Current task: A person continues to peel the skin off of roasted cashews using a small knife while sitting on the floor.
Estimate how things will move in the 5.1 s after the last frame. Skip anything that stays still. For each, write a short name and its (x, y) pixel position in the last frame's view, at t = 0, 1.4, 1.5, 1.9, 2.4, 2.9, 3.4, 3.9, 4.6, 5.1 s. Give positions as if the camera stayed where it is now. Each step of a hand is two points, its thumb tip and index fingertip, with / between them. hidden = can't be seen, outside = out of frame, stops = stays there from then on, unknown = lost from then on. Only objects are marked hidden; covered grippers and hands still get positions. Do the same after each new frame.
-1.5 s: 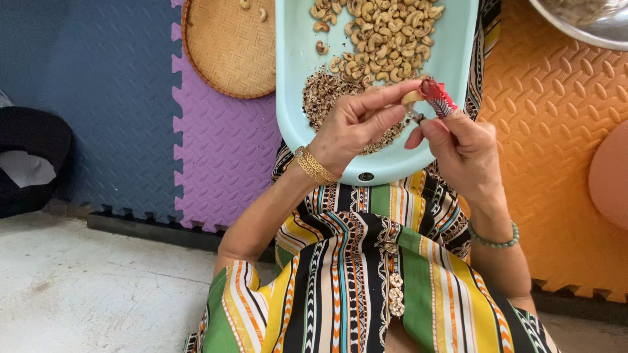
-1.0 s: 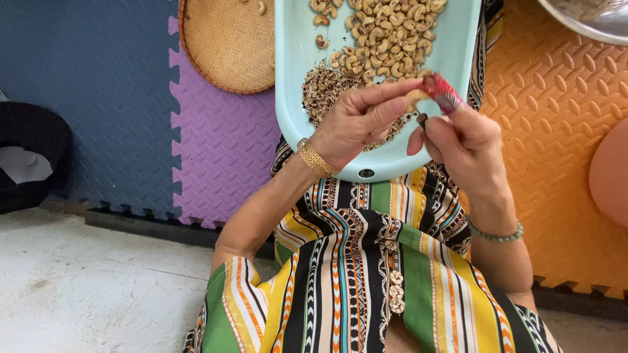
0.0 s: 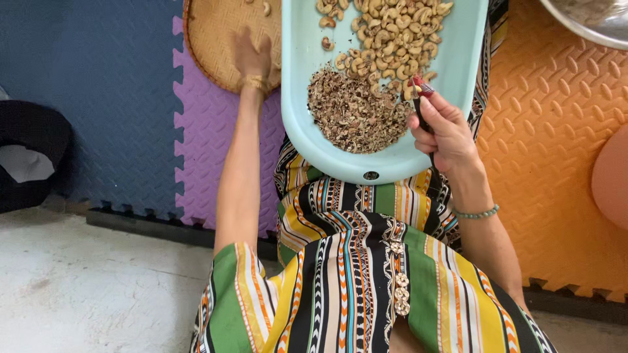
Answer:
small dark-handled knife: (420, 112) (424, 117) (424, 116) (422, 117) (419, 111) (422, 115) (428, 118) (461, 108) (446, 110) (429, 118)
cashew nut: (410, 91) (418, 102) (418, 102) (412, 103) (410, 98) (411, 100) (408, 104) hidden hidden hidden
left hand: (268, 37)/(246, 25) (408, 105)/(414, 86) (407, 106)/(413, 87) (402, 105)/(406, 89) (397, 103)/(407, 86) (398, 104)/(410, 84) (400, 109)/(416, 94) (359, 47)/(364, 33) (349, 55)/(365, 41) (411, 109)/(422, 87)
right hand: (422, 101)/(412, 92) (429, 123)/(425, 99) (433, 123)/(427, 109) (434, 116)/(422, 100) (426, 111)/(413, 97) (431, 122)/(426, 101) (436, 125)/(424, 120) (466, 109)/(455, 116) (451, 110)/(436, 104) (435, 122)/(427, 101)

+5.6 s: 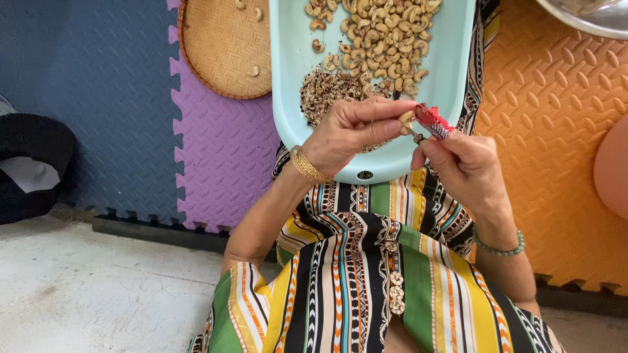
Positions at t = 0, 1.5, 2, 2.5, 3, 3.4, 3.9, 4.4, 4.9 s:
small dark-handled knife: (418, 138) (423, 125) (424, 124) (431, 122) (439, 119) (430, 122) (428, 128) (439, 125) (450, 121)
cashew nut: (406, 121) (411, 106) (411, 112) (413, 112) (408, 102) (413, 108) (413, 113) stops
left hand: (400, 125)/(410, 100) (404, 117)/(411, 92) (407, 122)/(413, 96) (403, 118)/(412, 95) (397, 112)/(411, 86) (400, 115)/(415, 94) (400, 119)/(416, 101) stops
right hand: (430, 144)/(421, 122) (427, 133)/(420, 139) (431, 132)/(423, 132) (441, 121)/(426, 106) (448, 124)/(434, 109) (438, 128)/(424, 126) (433, 132)/(424, 133) (447, 126)/(424, 109) (455, 118)/(436, 108)

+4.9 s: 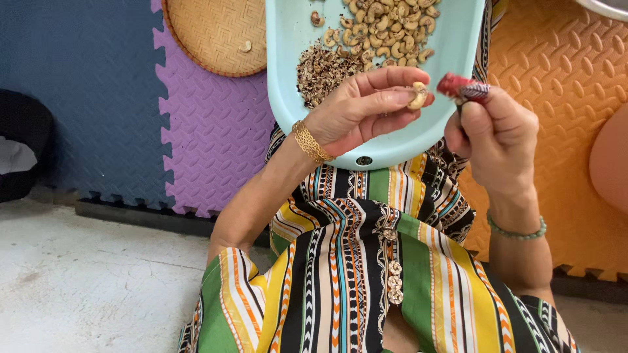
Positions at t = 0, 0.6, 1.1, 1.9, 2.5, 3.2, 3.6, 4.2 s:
small dark-handled knife: (460, 106) (437, 110) (436, 115) (456, 107) (438, 112) (445, 113) (441, 114) (436, 115)
cashew nut: (418, 95) (424, 94) (422, 98) (423, 98) (433, 85) (428, 99) (432, 96) (425, 107)
left hand: (406, 99)/(423, 80) (412, 98)/(427, 78) (413, 101)/(426, 81) (409, 103)/(429, 81) (423, 101)/(435, 76) (416, 109)/(431, 88) (422, 104)/(436, 83) (419, 111)/(431, 89)
right hand: (466, 102)/(446, 91) (444, 115)/(434, 123) (440, 119)/(430, 102) (459, 108)/(447, 92) (443, 118)/(430, 104) (454, 115)/(439, 102) (445, 121)/(438, 119) (442, 118)/(439, 102)

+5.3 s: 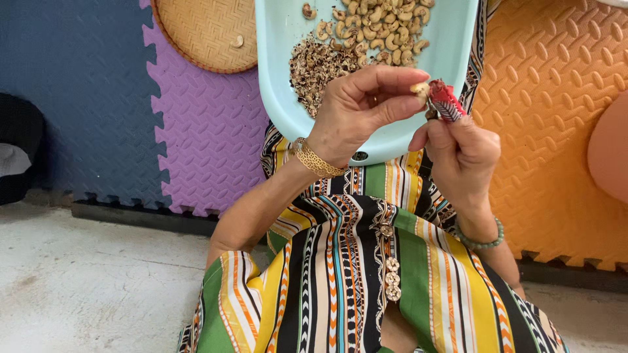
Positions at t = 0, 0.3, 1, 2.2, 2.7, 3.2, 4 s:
small dark-handled knife: (431, 114) (430, 114) (435, 108) (431, 118) (428, 115) (460, 108) (432, 118)
left hand: (416, 106)/(421, 78) (418, 110)/(418, 81) (418, 106)/(429, 80) (410, 100)/(407, 78) (410, 104)/(411, 88) (402, 102)/(419, 73) (398, 102)/(413, 86)
right hand: (436, 122)/(423, 126) (434, 122)/(426, 101) (439, 114)/(428, 114) (436, 124)/(434, 91) (431, 122)/(418, 109) (468, 108)/(451, 85) (441, 116)/(422, 89)

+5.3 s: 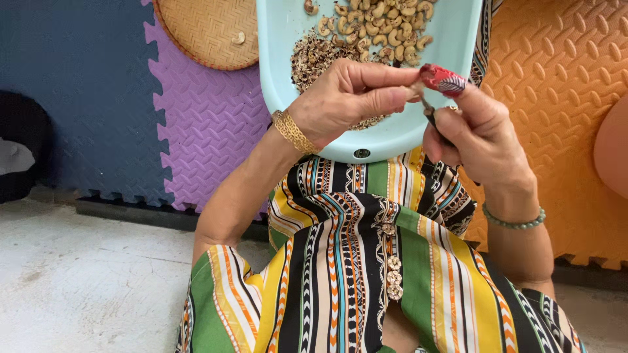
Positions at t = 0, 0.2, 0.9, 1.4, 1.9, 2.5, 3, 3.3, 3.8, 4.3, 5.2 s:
small dark-handled knife: (430, 114) (429, 109) (434, 101) (416, 104) (411, 104) (421, 97) (437, 90) (432, 92) (420, 114) (419, 118) (455, 103)
cashew nut: (416, 90) (414, 85) (409, 78) hidden hidden hidden hidden hidden hidden hidden hidden
cashew nut: hidden hidden hidden hidden hidden hidden hidden hidden (401, 88) (409, 99) (415, 92)
right hand: (438, 109)/(420, 75) (437, 112)/(431, 71) (438, 100)/(430, 65) (419, 92)/(402, 78) (413, 96)/(408, 110) (425, 93)/(412, 90) (441, 89)/(429, 83) (436, 90)/(426, 94) (426, 119)/(421, 93) (426, 122)/(419, 117) (462, 101)/(445, 89)

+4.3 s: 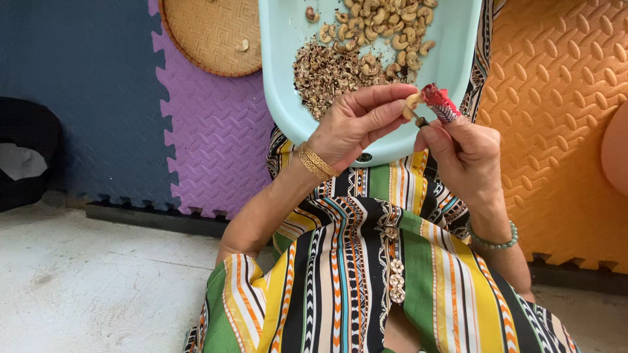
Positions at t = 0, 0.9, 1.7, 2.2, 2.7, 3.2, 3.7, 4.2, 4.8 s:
small dark-handled knife: (421, 122) (457, 107) (435, 114) (432, 115) (434, 114) (434, 109) (428, 109) (429, 99) (452, 101)
cashew nut: (411, 104) (417, 97) (416, 95) (417, 93) (420, 89) (420, 86) stops
left hand: (400, 104)/(410, 86) (401, 110)/(417, 83) (407, 105)/(423, 78) (408, 102)/(424, 78) (412, 96)/(427, 74) (412, 95)/(426, 70) (405, 96)/(421, 73) (406, 93)/(421, 69) (405, 90)/(421, 65)
right hand: (428, 126)/(421, 121) (464, 105)/(447, 93) (446, 115)/(437, 83) (441, 115)/(433, 83) (445, 117)/(434, 81) (442, 108)/(432, 80) (437, 116)/(434, 133) (438, 107)/(439, 84) (460, 99)/(454, 104)

